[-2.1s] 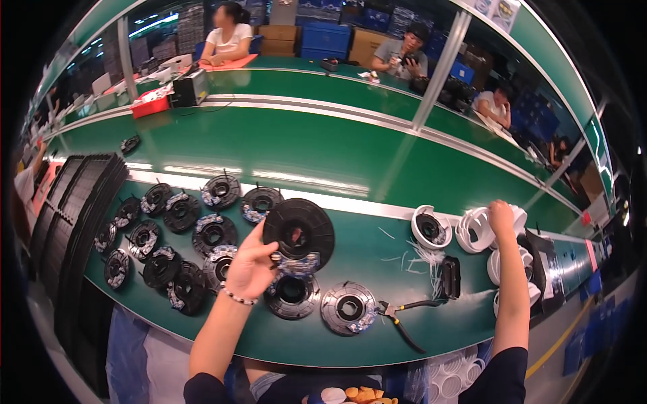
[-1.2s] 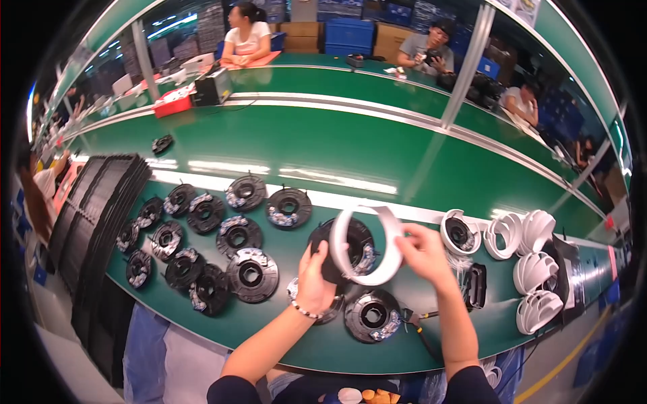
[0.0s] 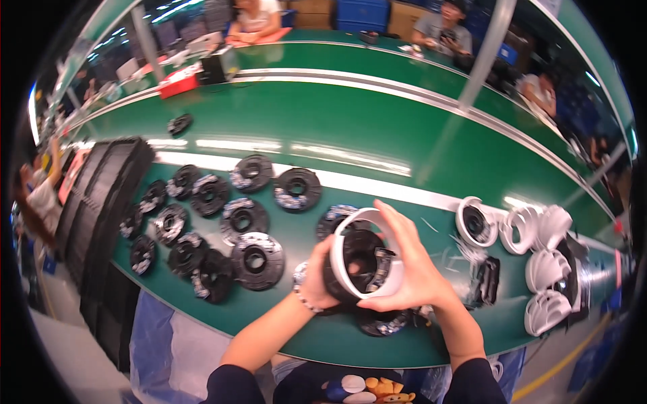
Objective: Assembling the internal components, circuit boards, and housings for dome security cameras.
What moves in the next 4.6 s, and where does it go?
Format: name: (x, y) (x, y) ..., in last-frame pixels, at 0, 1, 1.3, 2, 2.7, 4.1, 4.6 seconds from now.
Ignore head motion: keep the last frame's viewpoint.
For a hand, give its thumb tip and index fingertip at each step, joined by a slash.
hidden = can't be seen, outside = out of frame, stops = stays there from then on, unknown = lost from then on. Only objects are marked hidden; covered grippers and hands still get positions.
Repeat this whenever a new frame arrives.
white plastic housing ring: (368, 255) (365, 261) (357, 266) (371, 259) (350, 269) (353, 249) (346, 257)
left hand: (330, 233)/(368, 229) (312, 230)/(358, 226) (318, 236)/(354, 229) (310, 227)/(362, 224) (302, 230)/(360, 230) (290, 224)/(331, 222) (306, 223)/(339, 226)
right hand: (365, 301)/(383, 206) (356, 305)/(377, 219) (347, 309)/(363, 232) (373, 312)/(388, 208) (350, 311)/(361, 232) (356, 295)/(360, 287) (362, 289)/(360, 278)

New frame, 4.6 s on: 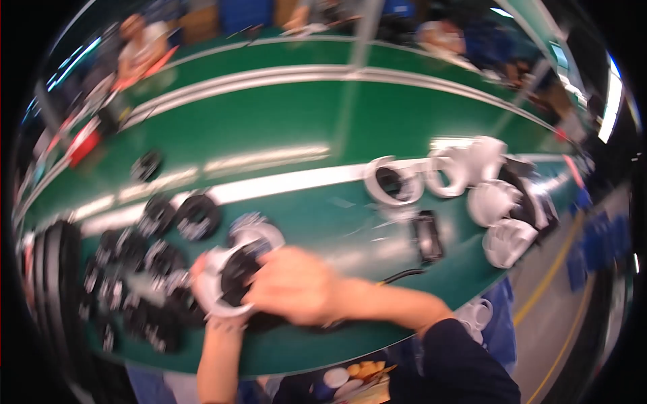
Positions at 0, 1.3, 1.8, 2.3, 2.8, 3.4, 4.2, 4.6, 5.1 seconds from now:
black round base with circuit board: (241, 276) (335, 226) (325, 223) stops
white plastic housing ring: (233, 279) (338, 225) (326, 222) stops
black round base with circuit board: (255, 234) (255, 234) (255, 234) (255, 234) (245, 227) (244, 233) (264, 260) (265, 265) (240, 257)
white plastic housing ring: (446, 173) (446, 173) (425, 169) (466, 150) (401, 174) (302, 200) (289, 261) (285, 268) (302, 244)
left hand: (202, 254)/(232, 244) (308, 226)/(304, 201) (275, 228)/(257, 197) (219, 224)/(207, 201) (232, 223)/(228, 204) (215, 230)/(225, 206) (252, 258)/(249, 227) (253, 257)/(247, 226) (201, 252)/(222, 229)
right hand: (268, 302)/(256, 294) (438, 164)/(452, 159) (409, 180)/(410, 177) (457, 140)/(458, 155) (384, 200)/(404, 208) (303, 259)/(294, 248) (271, 324)/(253, 291) (309, 309)/(250, 250) (328, 298)/(311, 169)

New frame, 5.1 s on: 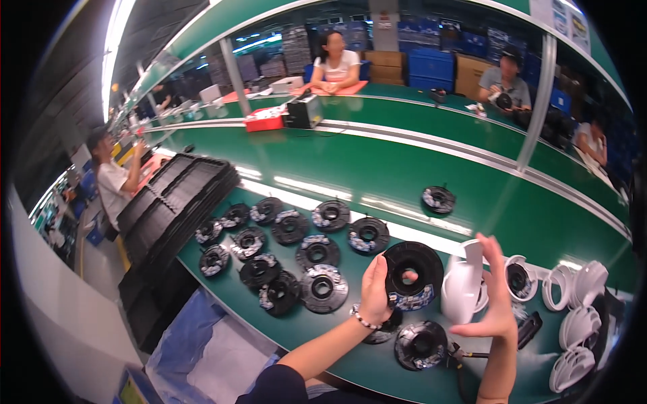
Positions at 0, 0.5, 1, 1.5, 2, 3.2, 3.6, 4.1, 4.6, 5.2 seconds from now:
black round base with circuit board: (409, 275) (424, 263) (424, 283) (414, 287) (414, 286) (415, 283) (405, 277) (408, 268) (414, 275) (414, 264)
white plastic housing ring: (462, 283) (447, 270) (430, 281) (424, 286) (417, 287) (415, 285) (404, 278) (408, 268) (414, 274) (414, 263)
black round base with circuit board: (438, 199) (438, 199) (438, 199) (438, 199) (438, 199) (438, 199) (438, 199) (510, 221) (516, 223) (444, 238)
left hand: (379, 257)/(400, 251) (417, 291)/(410, 257) (380, 264)/(424, 263) (386, 263)/(421, 263) (389, 263)/(420, 262) (395, 275)/(422, 267) (389, 273)/(410, 259) (394, 257)/(393, 241) (406, 264)/(403, 249) (388, 250)/(395, 239)
right hand: (452, 328)/(486, 239) (440, 293)/(462, 247) (406, 319)/(459, 249) (404, 324)/(450, 255) (395, 324)/(434, 263) (398, 323)/(436, 253) (390, 317)/(432, 254) (506, 239)/(513, 217) (518, 234)/(518, 228) (468, 257)/(466, 241)

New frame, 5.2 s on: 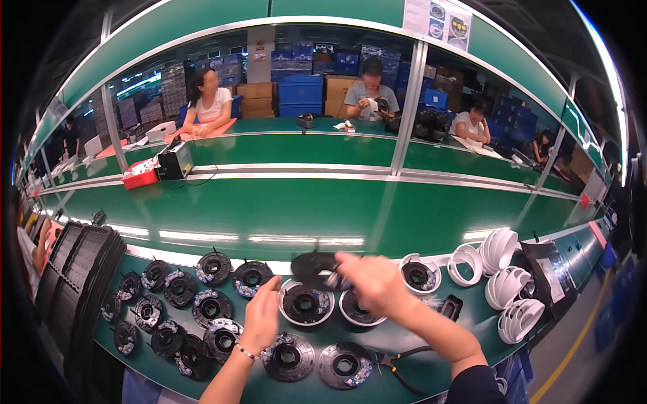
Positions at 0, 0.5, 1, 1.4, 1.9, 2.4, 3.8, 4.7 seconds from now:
black round base with circuit board: (321, 271) (306, 326) (292, 323) (290, 323) (294, 321) (292, 329) (297, 328) (302, 335)
white plastic housing ring: (465, 265) (465, 265) (467, 265) (470, 264) (421, 367) (403, 379) (308, 326) (303, 339)
left hand: (274, 292)/(280, 278) (272, 311)/(292, 305) (267, 310)/(285, 303) (268, 311)/(286, 304) (266, 309)/(283, 302) (273, 318)/(289, 311) (281, 329)/(305, 316) (271, 318)/(304, 311)
right hand: (356, 278)/(348, 265) (363, 325)/(353, 313) (458, 279)/(465, 279) (461, 270)/(465, 271) (390, 385)/(404, 392) (374, 390)/(388, 373) (304, 360)/(325, 291) (297, 370)/(313, 307)

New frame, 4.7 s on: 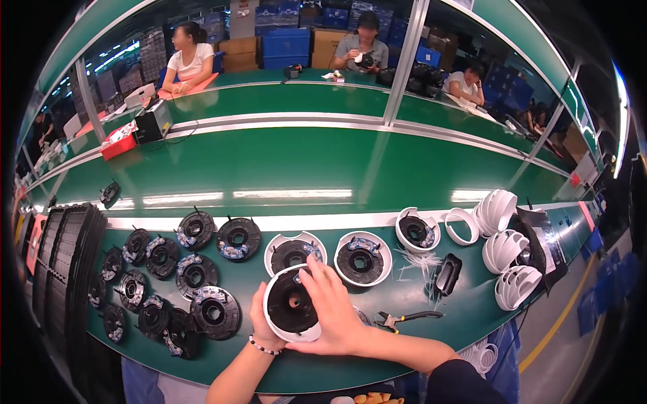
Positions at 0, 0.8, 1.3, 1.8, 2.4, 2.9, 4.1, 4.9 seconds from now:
black round base with circuit board: (295, 302) (300, 304) (293, 295) (287, 291) (271, 342) (273, 365) (254, 377) (298, 365)
white plastic housing ring: (296, 305) (299, 305) (294, 298) (288, 293) (271, 342) (272, 363) (256, 380) (299, 367)
left hand: (258, 281)/(294, 271) (252, 281)/(301, 276) (261, 294)/(291, 272) (250, 278)/(279, 260) (240, 335)/(245, 308) (245, 360)/(247, 333) outside/(235, 348) (243, 360)/(284, 337)
right hand: (292, 340)/(306, 267) (306, 343)/(298, 270) (292, 334)/(303, 265) (312, 313)/(290, 288) (302, 350)/(287, 347) (300, 386)/(279, 386) (306, 389)/(297, 391) (321, 402)/(290, 342)

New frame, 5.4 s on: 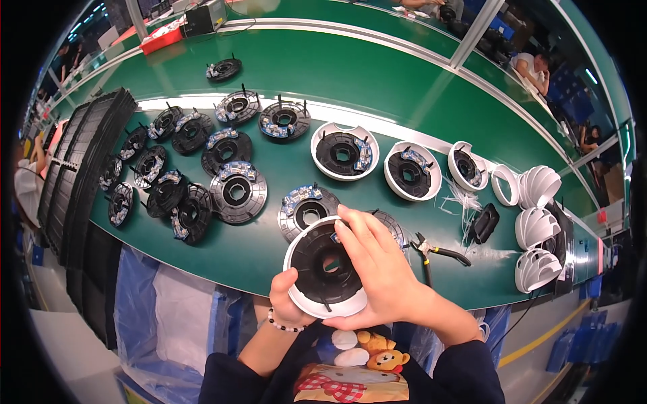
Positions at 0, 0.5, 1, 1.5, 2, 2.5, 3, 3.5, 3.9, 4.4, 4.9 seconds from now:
black round base with circuit board: (330, 265) (326, 263) (319, 271) (317, 260) (330, 259) (325, 256) (338, 263) (339, 259) (334, 253) (368, 273) (378, 296)
white plastic housing ring: (330, 268) (325, 267) (317, 275) (314, 264) (328, 264) (324, 259) (338, 266) (337, 262) (332, 258) (368, 281) (385, 307)
left hand: (285, 268)/(326, 230) (286, 268)/(322, 227) (238, 275)/(311, 230) (276, 291)/(308, 217) (276, 295)/(314, 223) (241, 286)/(289, 218) (260, 287)/(316, 224) (278, 285)/(321, 218) (280, 281)/(325, 213) (350, 323)/(352, 247) (365, 335)/(381, 286)
right hand: (331, 315)/(336, 227) (316, 308)/(344, 231) (312, 326)/(325, 236) (303, 312)/(337, 224) (313, 312)/(356, 225) (347, 293)/(356, 252) (344, 326)/(367, 235) (334, 313)/(367, 225) (323, 304)/(373, 223) (410, 299)/(397, 226) (434, 309)/(393, 268)

